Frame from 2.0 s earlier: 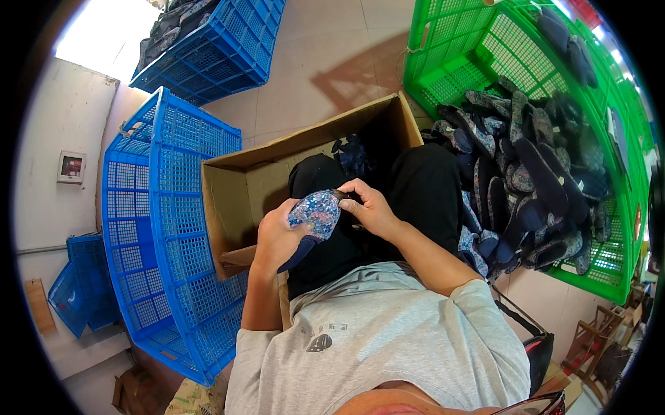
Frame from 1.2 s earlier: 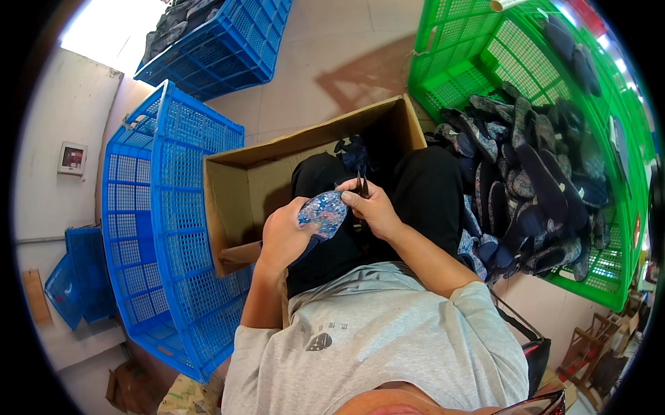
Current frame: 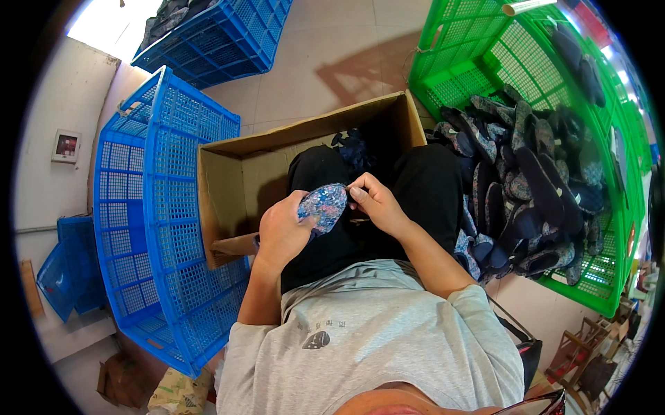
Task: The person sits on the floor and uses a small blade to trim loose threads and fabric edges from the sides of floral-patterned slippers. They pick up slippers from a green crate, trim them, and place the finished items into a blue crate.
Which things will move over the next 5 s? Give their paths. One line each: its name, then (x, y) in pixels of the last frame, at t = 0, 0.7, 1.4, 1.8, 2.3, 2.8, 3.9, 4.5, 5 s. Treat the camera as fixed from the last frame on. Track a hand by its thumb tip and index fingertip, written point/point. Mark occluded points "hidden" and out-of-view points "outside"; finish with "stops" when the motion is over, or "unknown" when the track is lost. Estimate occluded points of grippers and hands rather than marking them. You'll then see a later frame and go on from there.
navy slipper with floral lining: (320, 211) (306, 207) (327, 175) (295, 187) (295, 189) (292, 189) (286, 211) (293, 207) (293, 207)
small black thread snips: (352, 192) (368, 186) (401, 191) (376, 193) (372, 180) (372, 176) (363, 185) (355, 197) (354, 195)
left hand: (314, 219)/(307, 198) (301, 218)/(297, 209) (314, 178)/(309, 173) (305, 193)/(297, 184) (315, 193)/(309, 186) (316, 198)/(314, 194) (341, 198)/(342, 195) (338, 190)/(339, 189) (340, 188)/(341, 187)
right hand: (352, 189)/(351, 195) (345, 198)/(356, 189) (367, 195)/(383, 187) (348, 203)/(354, 187) (353, 179)/(356, 181) (351, 172)/(355, 175) (361, 178)/(358, 176) (359, 205)/(355, 196) (359, 202)/(356, 197)

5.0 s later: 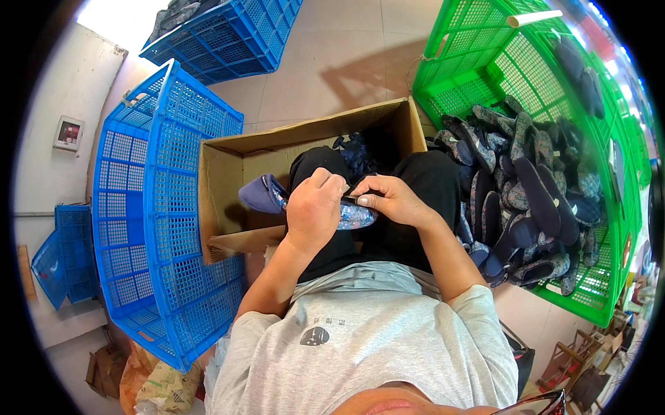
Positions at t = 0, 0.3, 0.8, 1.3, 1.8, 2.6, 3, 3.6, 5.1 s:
navy slipper with floral lining: (294, 204) (297, 203) (337, 200) (383, 160) (350, 211) (337, 195) (337, 199) (333, 193) (319, 185)
small black thread snips: (354, 196) (368, 202) (378, 210) (447, 183) (405, 180) (346, 178) (347, 176) (339, 184) (338, 183)
left hand: (341, 187)/(341, 187) (342, 177)/(342, 173) (333, 161)/(334, 150) (382, 177)/(378, 164) (330, 198)/(336, 202) (319, 195)/(311, 191) (322, 217)/(318, 219) (315, 218)/(314, 212) (311, 162)/(309, 160)
right hand: (359, 203)/(355, 198) (360, 221)/(357, 200) (358, 212)/(360, 209) (414, 181)/(421, 173) (349, 234)/(355, 213) (326, 194)/(333, 189) (326, 191)/(331, 186) (320, 186)/(329, 184) (337, 196)/(336, 183)

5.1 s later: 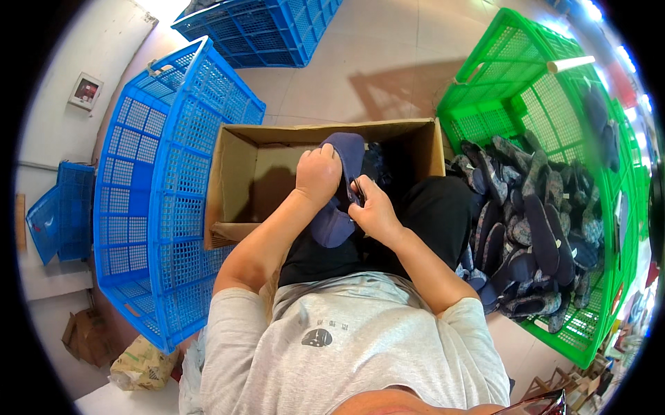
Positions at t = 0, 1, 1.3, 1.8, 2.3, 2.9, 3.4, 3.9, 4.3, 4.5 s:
navy slipper with floral lining: (338, 192) (336, 177) (340, 175) (331, 218) (367, 202) (383, 224) (362, 214) (377, 214) (357, 199) (354, 191)
small black thread snips: (357, 193) (360, 199) (360, 197) (397, 166) (425, 178) (407, 181) (391, 183) (414, 178) (407, 175) (395, 178)
left hand: (333, 167)/(332, 165) (342, 185)/(334, 173) (339, 179)/(337, 173) (334, 193)/(351, 189) (328, 227)/(344, 202) (382, 263)/(387, 259) (397, 284)/(383, 274) (347, 208)/(342, 190) (347, 198)/(366, 202) (343, 195)/(358, 196)
right hand: (355, 206)/(356, 193) (356, 210)/(359, 201) (354, 210)/(357, 201) (391, 169)/(380, 164) (415, 165)/(399, 167) (406, 166)/(384, 171) (380, 177)/(373, 185) (402, 171)/(391, 169) (397, 168)/(388, 167) (375, 182)/(376, 169)

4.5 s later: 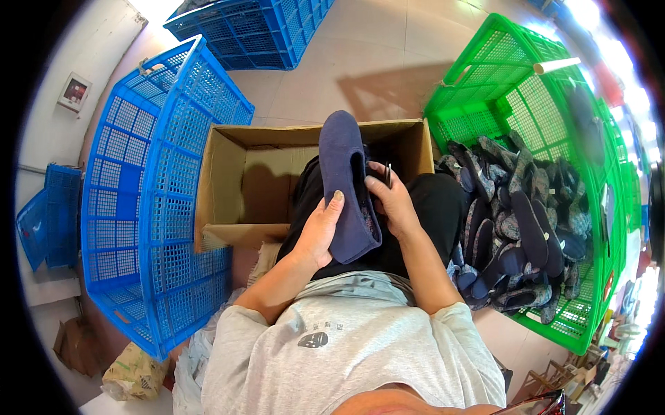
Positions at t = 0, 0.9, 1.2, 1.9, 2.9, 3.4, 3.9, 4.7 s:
navy slipper with floral lining: (348, 188) (103, 172) hidden hidden hidden hidden hidden hidden
navy slipper with floral lining: hidden hidden hidden hidden hidden hidden (445, 303) (435, 323)
small black thread snips: (388, 174) (405, 183) (459, 191) (469, 266) hidden hidden hidden hidden
left hand: (338, 191)/(351, 193) (221, 145)/(212, 123) (342, 190)/(347, 180) (339, 190)/(343, 184) (342, 182)/(345, 178) (343, 182)/(345, 177) (343, 183)/(346, 178) (350, 192)/(354, 188)
right hand: (369, 178)/(368, 167) (396, 183)/(390, 174) (461, 189)/(457, 180) (464, 267)/(472, 262) (436, 320)/(438, 319) (430, 311)/(430, 312) (454, 313)/(453, 314) (435, 338)/(432, 339)

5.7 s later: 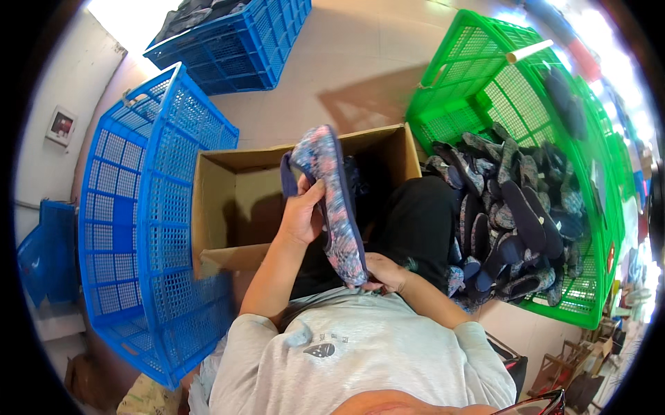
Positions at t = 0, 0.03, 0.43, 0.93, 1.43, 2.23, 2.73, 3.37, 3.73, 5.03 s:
navy slipper with floral lining: (335, 202) (331, 204) (315, 261) (310, 260) (310, 261) stops
small black thread snips: hidden hidden (376, 219) (369, 214) (372, 210) (389, 209) (405, 199) (371, 241) (363, 221) (364, 216)
left hand: (323, 187)/(330, 163) (323, 187)/(325, 164) (323, 242)/(327, 210) (333, 222)/(343, 207) (351, 209)/(348, 209) (357, 209)/(352, 211) (356, 224)/(354, 216) (359, 205)/(360, 206) (361, 202)/(362, 205) (366, 201)/(365, 206)
right hand: (365, 257)/(350, 262) (359, 256)/(350, 261) (354, 228)/(355, 216) (350, 223)/(349, 212) (362, 216)/(353, 209) (374, 215)/(373, 218) (396, 192)/(387, 196) (385, 234)/(376, 235) (368, 222)/(365, 225) (361, 217)/(364, 222)

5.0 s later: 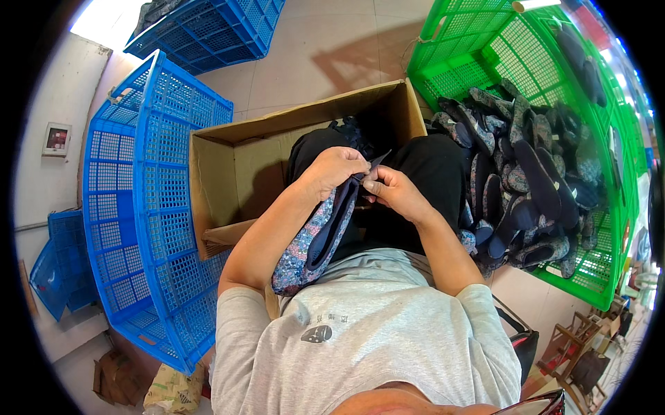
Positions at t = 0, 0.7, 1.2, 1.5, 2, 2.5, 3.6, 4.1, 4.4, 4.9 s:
navy slipper with floral lining: (317, 234) (317, 234) (317, 235) (318, 233) (319, 234) (301, 219) (282, 223) (303, 217) (322, 210) (333, 202)
small black thread snips: (367, 182) (373, 190) (371, 189) (372, 188) (370, 174) (388, 151) (397, 130) (353, 145) (337, 156) hidden
left hand: (368, 165)/(368, 170) (347, 168)/(347, 160) (344, 186)/(342, 183) (339, 176)/(337, 172) (335, 196)/(337, 183) (293, 180)/(295, 178) (271, 184)/(272, 184) (289, 171)/(281, 170) (322, 162)/(312, 162) (319, 161)/(323, 128)
right hand: (364, 183)/(367, 188) (355, 200)/(364, 188) (352, 199)/(362, 187) (359, 197)/(363, 188) (366, 190)/(354, 165) (372, 162)/(374, 161) (386, 136)/(383, 126) (350, 161)/(346, 133) (330, 170)/(335, 126) (355, 161)/(348, 129)

